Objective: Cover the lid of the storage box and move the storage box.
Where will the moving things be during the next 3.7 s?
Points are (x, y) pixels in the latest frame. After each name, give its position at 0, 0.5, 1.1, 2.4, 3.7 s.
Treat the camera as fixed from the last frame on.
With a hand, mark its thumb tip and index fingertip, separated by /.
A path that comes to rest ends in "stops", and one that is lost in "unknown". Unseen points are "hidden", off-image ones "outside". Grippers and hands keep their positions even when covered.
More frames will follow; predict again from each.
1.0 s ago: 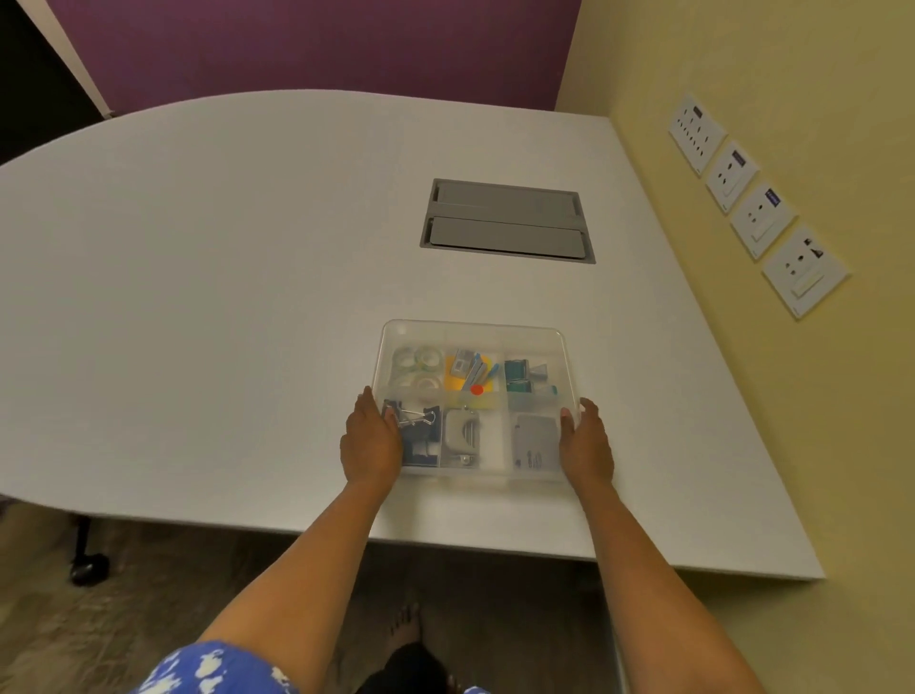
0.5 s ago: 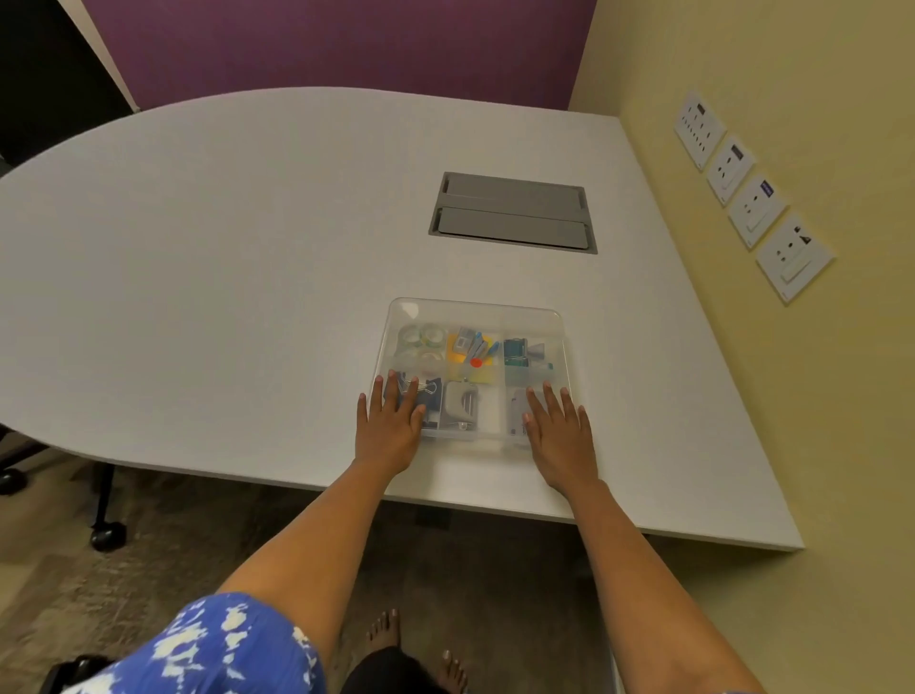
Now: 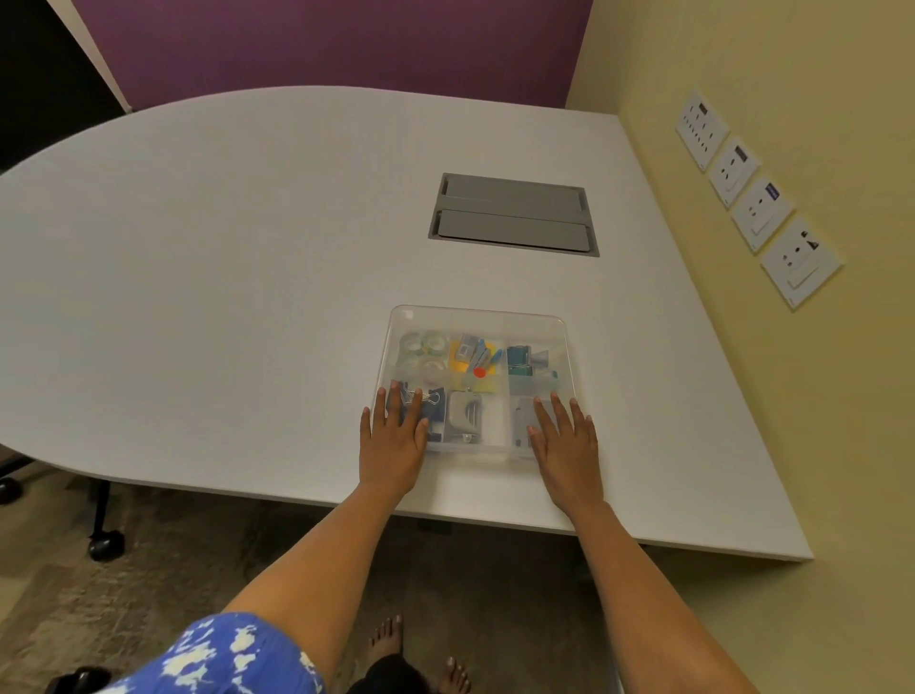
left hand: (421, 420)/(412, 386) (382, 429)/(367, 425) (373, 427)/(372, 431) (435, 298)/(404, 312) (422, 300)/(401, 293)
right hand: (535, 430)/(545, 397) (579, 445)/(573, 442) (583, 442)/(572, 436) (539, 308)/(552, 328) (533, 310)/(554, 303)

